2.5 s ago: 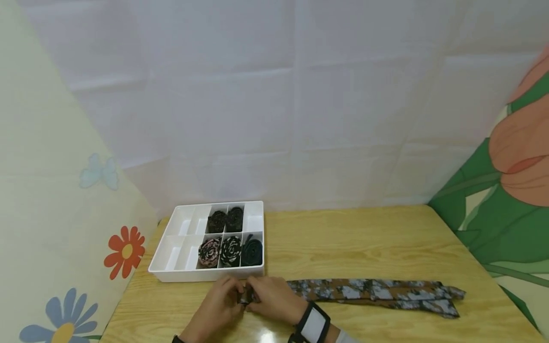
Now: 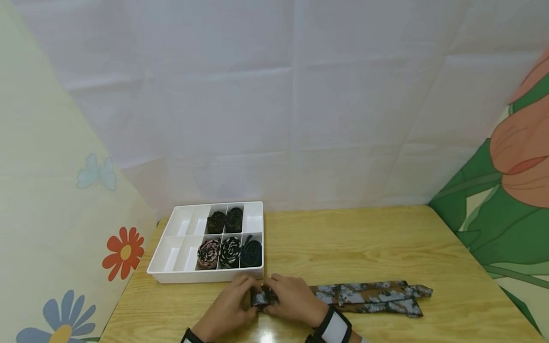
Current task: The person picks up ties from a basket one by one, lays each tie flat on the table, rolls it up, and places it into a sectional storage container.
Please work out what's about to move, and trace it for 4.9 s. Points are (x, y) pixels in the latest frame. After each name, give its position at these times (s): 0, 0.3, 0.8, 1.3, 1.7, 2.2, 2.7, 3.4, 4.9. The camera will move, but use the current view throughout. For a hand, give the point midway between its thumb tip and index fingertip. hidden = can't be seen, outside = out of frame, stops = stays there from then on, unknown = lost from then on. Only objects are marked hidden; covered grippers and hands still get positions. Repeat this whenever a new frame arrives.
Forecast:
brown and blue floral tie: (343, 294) (340, 296) (339, 299) (337, 299) (333, 300) (330, 293) (328, 293) (325, 292) (287, 298)
left hand: (269, 302) (271, 302) (274, 302) (274, 306) (274, 306) (278, 303) (281, 305) stops
right hand: (274, 301) (274, 302) (277, 304) (279, 305) (281, 304) (282, 301) (286, 302) stops

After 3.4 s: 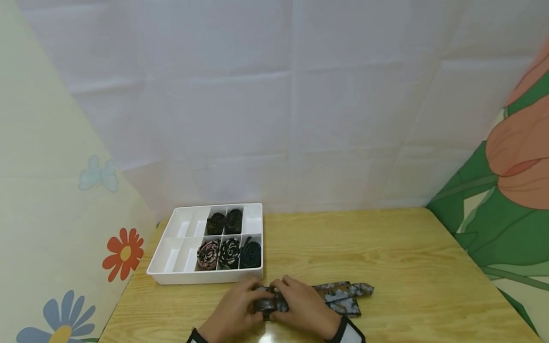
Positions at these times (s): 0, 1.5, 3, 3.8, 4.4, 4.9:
brown and blue floral tie: (323, 293) (285, 298) (276, 297) stops
left hand: (280, 306) (282, 303) (285, 302) (289, 301) stops
right hand: (282, 305) (285, 302) (290, 299) (295, 301) (289, 298) (290, 295)

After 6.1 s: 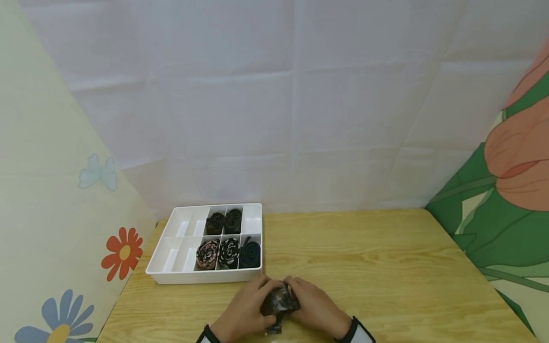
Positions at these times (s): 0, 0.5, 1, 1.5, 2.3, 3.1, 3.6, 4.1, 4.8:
brown and blue floral tie: (280, 301) (279, 301) (281, 299) (275, 297) (269, 286) (257, 258) (249, 225) (251, 215) (249, 213)
left hand: (290, 301) (293, 302) (283, 295) (287, 285) (284, 281) (271, 255) (260, 222) (260, 213) (259, 212)
right hand: (291, 303) (291, 304) (295, 306) (288, 300) (285, 289) (282, 263) (271, 252) stops

